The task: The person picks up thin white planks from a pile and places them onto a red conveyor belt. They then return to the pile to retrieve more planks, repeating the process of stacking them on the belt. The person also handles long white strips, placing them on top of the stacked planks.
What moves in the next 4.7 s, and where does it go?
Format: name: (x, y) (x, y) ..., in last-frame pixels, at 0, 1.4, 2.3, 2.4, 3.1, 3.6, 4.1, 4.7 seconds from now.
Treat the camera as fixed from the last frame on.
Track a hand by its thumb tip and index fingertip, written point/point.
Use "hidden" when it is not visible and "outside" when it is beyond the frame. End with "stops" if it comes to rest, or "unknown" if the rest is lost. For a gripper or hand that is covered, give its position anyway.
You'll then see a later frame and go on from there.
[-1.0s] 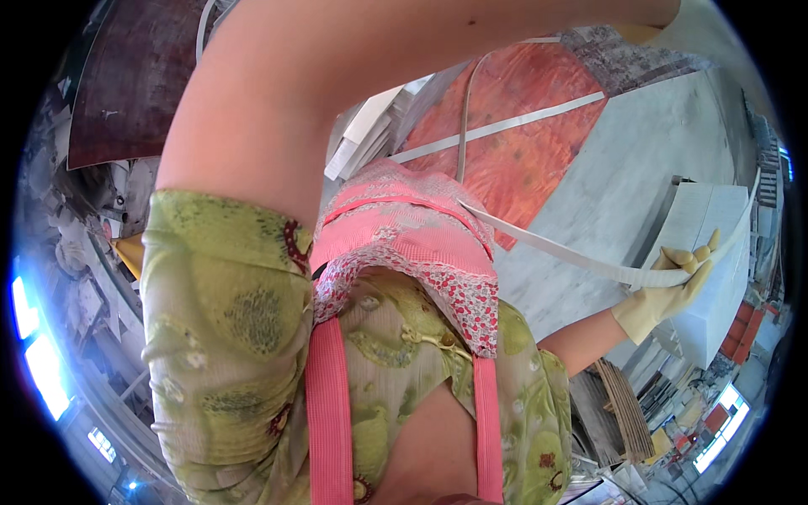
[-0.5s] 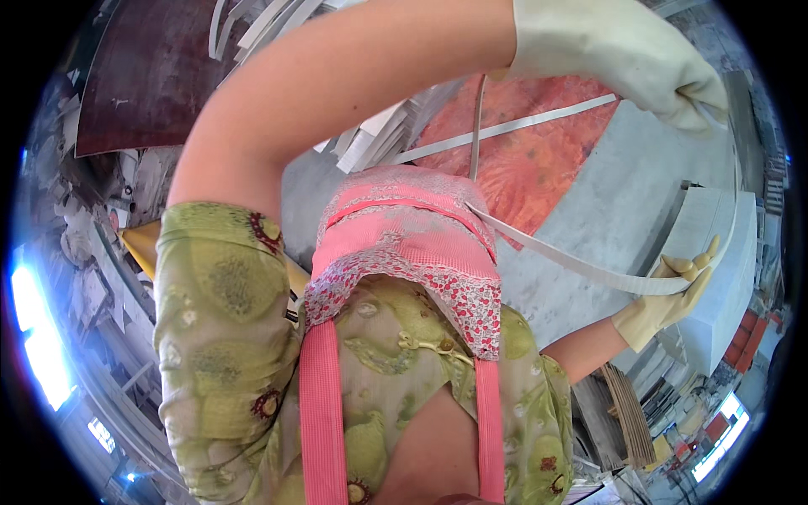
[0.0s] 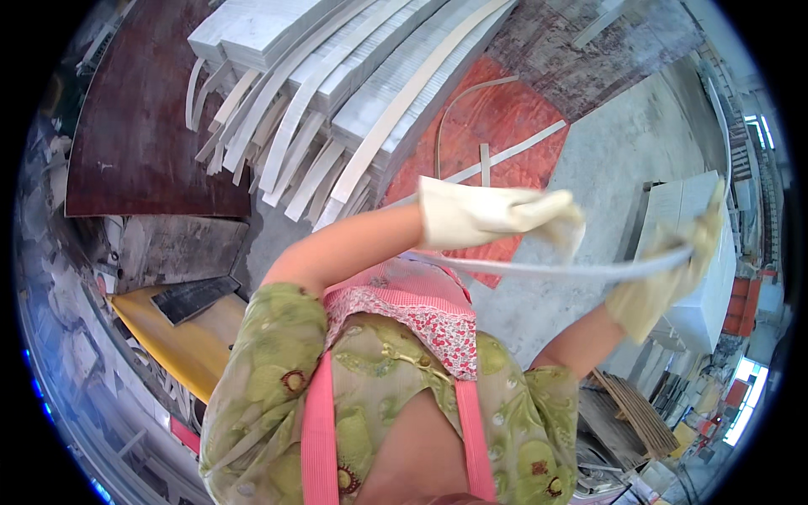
long flexible white strip: (669, 260) outside (424, 13) stops
left hand: (563, 205)/(565, 215) (365, 86)/(366, 97) (295, 177)/(286, 164) (296, 189)/(283, 174) (314, 143)/(316, 167) (358, 98)/(359, 106) (358, 107)/(352, 106) (397, 96)/(384, 63)
right hand: (698, 219)/(709, 184) (465, 19)/(470, 14) (412, 57)/(416, 34) (413, 57)/(416, 34) (413, 56)/(416, 34) (410, 56)/(413, 34) (410, 57)/(407, 37) (408, 56)/(406, 36)

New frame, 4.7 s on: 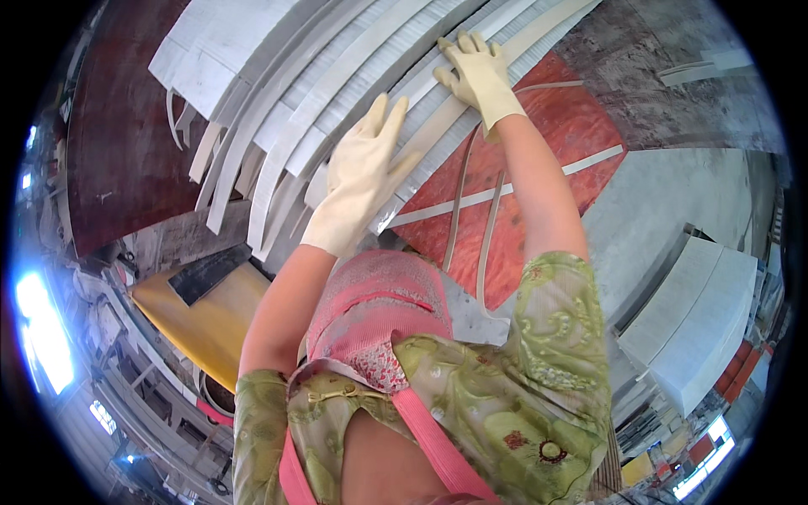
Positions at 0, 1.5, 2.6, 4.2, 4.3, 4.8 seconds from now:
left hand: (408, 155)/(395, 103) (390, 136)/(400, 108) (408, 111)/(412, 89) (285, 251)/(300, 256) (286, 251)/(299, 256) (291, 269)/(308, 272)
right hand: (440, 71)/(442, 40) (428, 109)/(443, 81) (442, 119)/(456, 89) (317, 260)/(309, 257) (316, 260)/(308, 258) (333, 270)/(330, 265)

